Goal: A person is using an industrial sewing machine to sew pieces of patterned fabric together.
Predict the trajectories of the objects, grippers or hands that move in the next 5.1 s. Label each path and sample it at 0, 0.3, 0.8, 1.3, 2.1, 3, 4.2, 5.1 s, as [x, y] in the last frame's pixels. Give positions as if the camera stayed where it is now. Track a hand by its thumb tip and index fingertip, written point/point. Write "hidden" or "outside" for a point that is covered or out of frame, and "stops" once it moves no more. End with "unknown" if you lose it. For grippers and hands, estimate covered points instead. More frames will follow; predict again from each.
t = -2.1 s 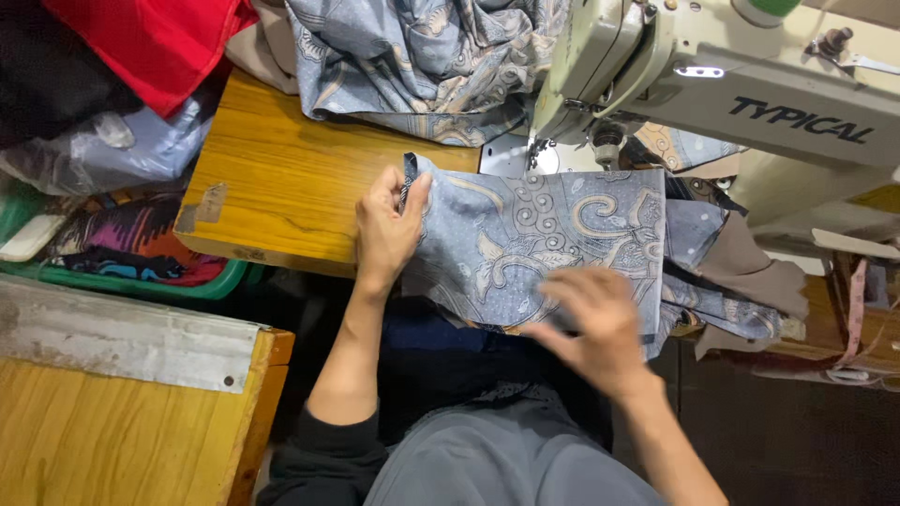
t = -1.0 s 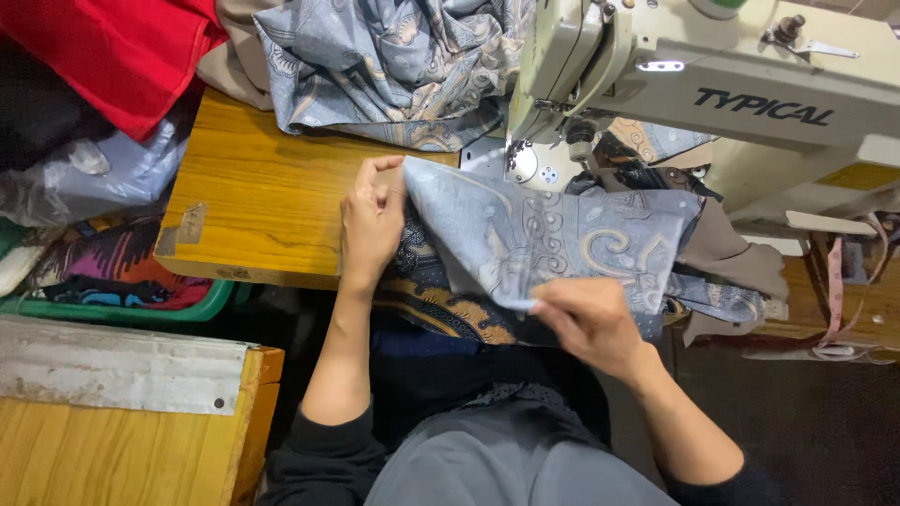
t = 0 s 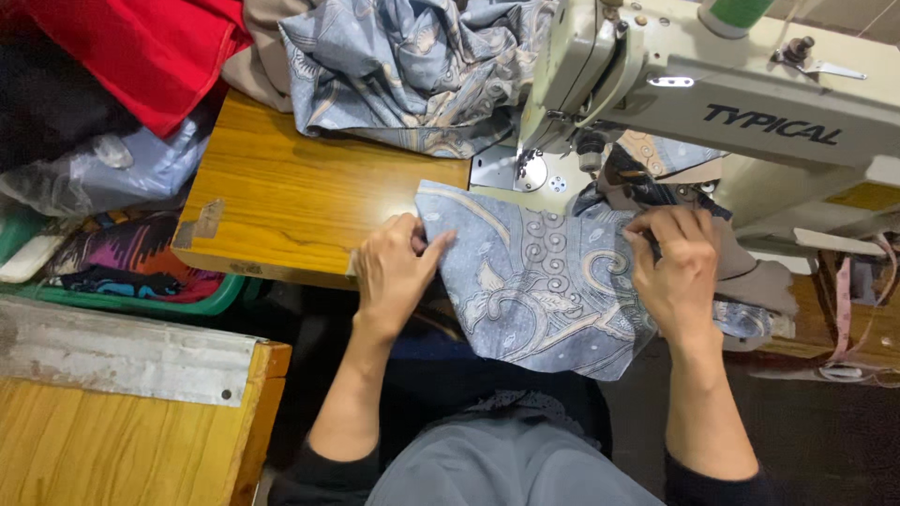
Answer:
small blue patterned fabric piece: [541, 281] [535, 284] [547, 292] [569, 290] hidden hidden hidden hidden
taupe fabric strip: hidden hidden hidden [457, 258] [452, 263] [497, 282] [528, 259] [545, 280]
left hand: [454, 234]/[422, 245] [458, 234]/[443, 239] [555, 245]/[542, 210] [602, 330]/[576, 304] [453, 241]/[418, 215] [508, 252]/[495, 255] [479, 213]/[489, 231] [480, 248]/[486, 239]
right hand: [625, 233]/[633, 233] [615, 244]/[627, 242] [630, 258]/[621, 262] [563, 329]/[562, 338] [715, 136]/[699, 143] [568, 310]/[562, 319] [578, 259]/[573, 234] [593, 260]/[579, 244]

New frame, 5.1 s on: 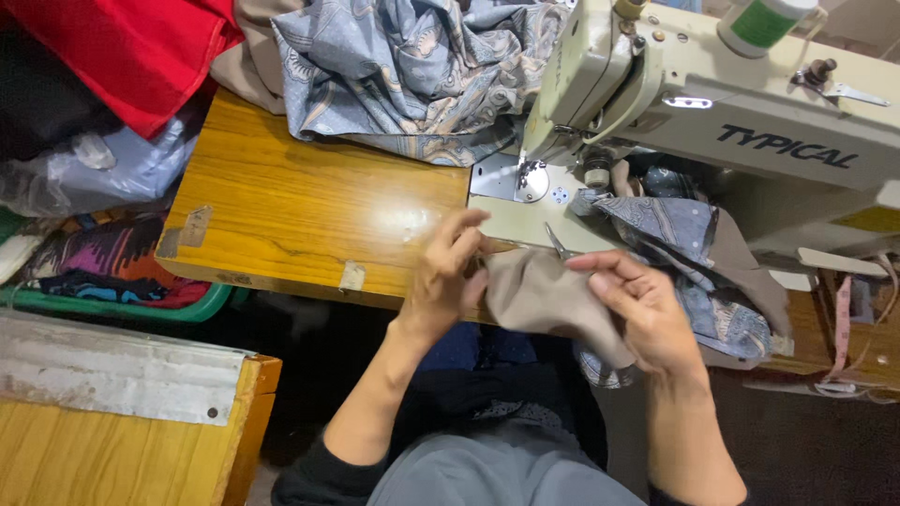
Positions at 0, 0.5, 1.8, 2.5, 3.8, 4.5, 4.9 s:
taupe fabric strip: [548, 295] [541, 293] [550, 313] [507, 252] [516, 259] [618, 298] [712, 212]
large blue patterned garment: [411, 82] [411, 82] [411, 82] [411, 82] [411, 82] [411, 82] [410, 59]
left hand: [481, 260]/[487, 251] [508, 275]/[483, 229] [511, 279]/[510, 237] [341, 209]/[374, 180] [364, 183]/[334, 216] [568, 326]/[565, 262] [462, 183]/[477, 137]
right hand: [597, 275]/[583, 257] [599, 289]/[596, 256] [577, 294]/[572, 286] [609, 272]/[617, 250] [671, 247]/[686, 265] [620, 271]/[626, 258] [724, 220]/[737, 185]

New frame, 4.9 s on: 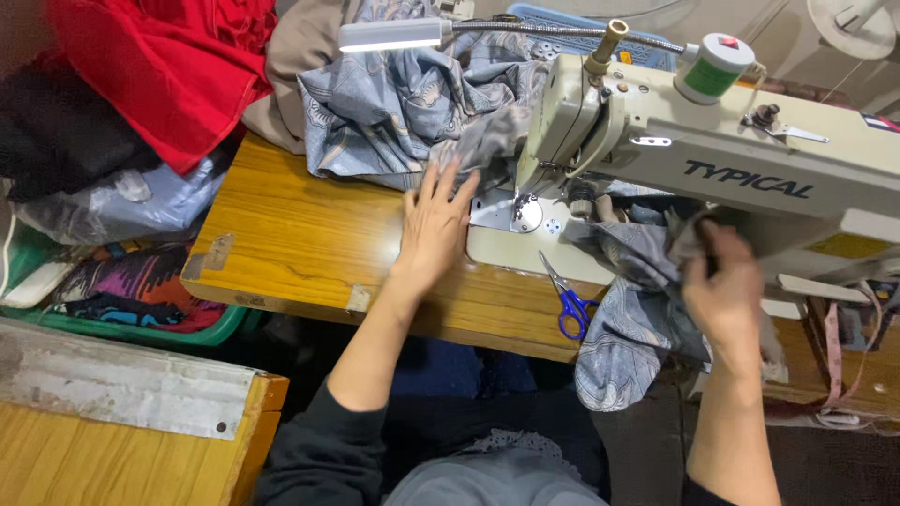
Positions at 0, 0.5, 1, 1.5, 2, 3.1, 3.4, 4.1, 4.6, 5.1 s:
taupe fabric strip: [689, 242] [705, 231] stops
large blue patterned garment: [415, 110] [403, 141] [401, 171] [378, 201] [373, 227] [381, 274] [387, 274] [379, 260] [373, 263] [380, 256]
blue-handled scissors: [567, 299] [567, 299] [567, 299] [567, 299] [567, 299] [567, 299] [567, 299] [579, 275] [611, 309] [539, 316]
left hand: [461, 217]/[474, 175] [440, 239]/[444, 223] [410, 283]/[414, 282] [485, 252]/[475, 217] [484, 337]/[465, 335] [468, 269]/[456, 233] [478, 291]/[463, 267] [497, 252]/[496, 246] [500, 256]/[501, 253] [497, 274]/[504, 238]
right hand: [702, 250]/[711, 217] [578, 305]/[583, 302] [574, 305]/[579, 293] [440, 329]/[427, 328] [498, 287]/[517, 249] [544, 388]/[560, 382] [535, 334]/[533, 328] [588, 299]/[597, 290] [593, 333]/[598, 324] [534, 330]/[530, 340]

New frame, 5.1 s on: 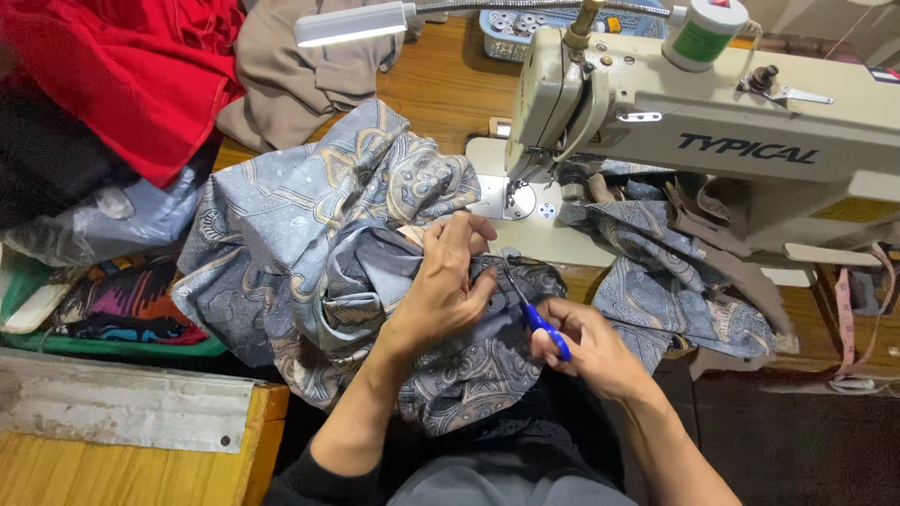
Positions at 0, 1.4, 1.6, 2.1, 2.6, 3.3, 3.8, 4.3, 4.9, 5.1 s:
large blue patterned garment: [366, 267] [397, 284] [398, 283] [365, 286] [382, 289] [377, 294] [427, 286] [452, 330] [482, 364] [497, 346]
blue-handled scissors: [536, 318] [606, 279] stops
left hand: [491, 272]/[496, 236] [382, 167]/[363, 195] [379, 154]/[389, 174] [432, 182]/[457, 191] [448, 195]/[468, 204] [526, 267]/[510, 251] [419, 269]/[392, 230] [441, 256]/[400, 204] [483, 330]/[441, 319] [445, 303]/[443, 263]
right hand: [533, 327]/[531, 336] [616, 339]/[635, 344] [624, 336]/[651, 310] [513, 340]/[537, 346] [528, 390]/[539, 361] [501, 331]/[555, 282] [601, 306]/[618, 338] [542, 339]/[527, 298] [581, 336]/[588, 320] [664, 303]/[681, 282]

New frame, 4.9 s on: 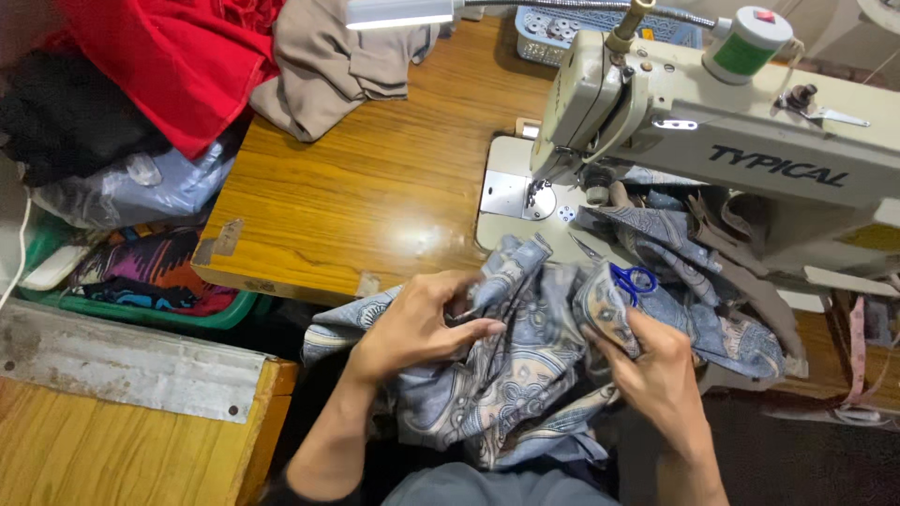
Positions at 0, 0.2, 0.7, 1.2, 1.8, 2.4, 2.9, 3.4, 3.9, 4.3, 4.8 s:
large blue patterned garment: [492, 358] [509, 342] [513, 349] [489, 344] [488, 359] [493, 361] [506, 355] [511, 322] [505, 323] [496, 369] [528, 369]
left hand: [498, 324]/[457, 310] [462, 295]/[463, 256] [513, 289]/[498, 298] [536, 313]/[500, 331] [530, 320]/[503, 244] [547, 342]/[541, 306] [541, 327]/[523, 335] [552, 393]/[551, 399] [503, 358]/[512, 366] [517, 355]/[476, 292] [533, 331]/[507, 328]
right hand: [592, 341]/[600, 326] [679, 314]/[697, 295] [621, 328]/[644, 294] [555, 338]/[554, 311] [523, 354]/[524, 316] [570, 253]/[565, 256] [611, 203]/[601, 205] [698, 155]/[687, 157] [722, 141]/[724, 126] [643, 220]/[631, 223] [725, 207]/[707, 215]

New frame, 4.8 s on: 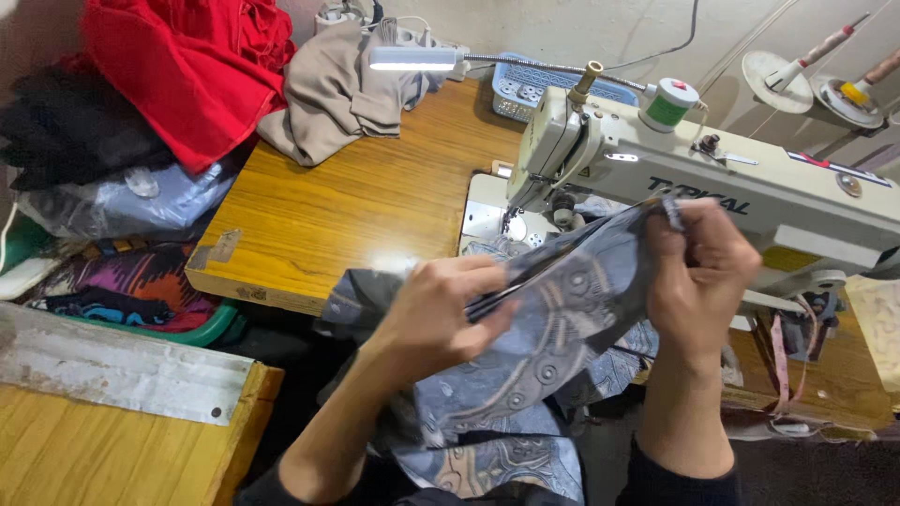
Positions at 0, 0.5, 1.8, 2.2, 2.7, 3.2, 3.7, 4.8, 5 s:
large blue patterned garment: [513, 344] [544, 332] [506, 337] [485, 349] [500, 343] [495, 358] [508, 344] [509, 342] [509, 335]
left hand: [519, 306]/[496, 308] [446, 309]/[446, 312] [472, 351]/[467, 334] [441, 336]/[431, 332] [461, 292]/[456, 286] [490, 299]/[496, 290] [483, 347]/[461, 356] [421, 276]/[408, 262] [433, 278]/[432, 274]
right hand: [660, 210]/[649, 219] [729, 186]/[736, 197] [605, 238]/[604, 243] [607, 249]/[600, 253] [648, 259]/[621, 254] [524, 280]/[503, 270] [577, 248]/[569, 254] [651, 251]/[631, 240] [634, 244]/[632, 232]

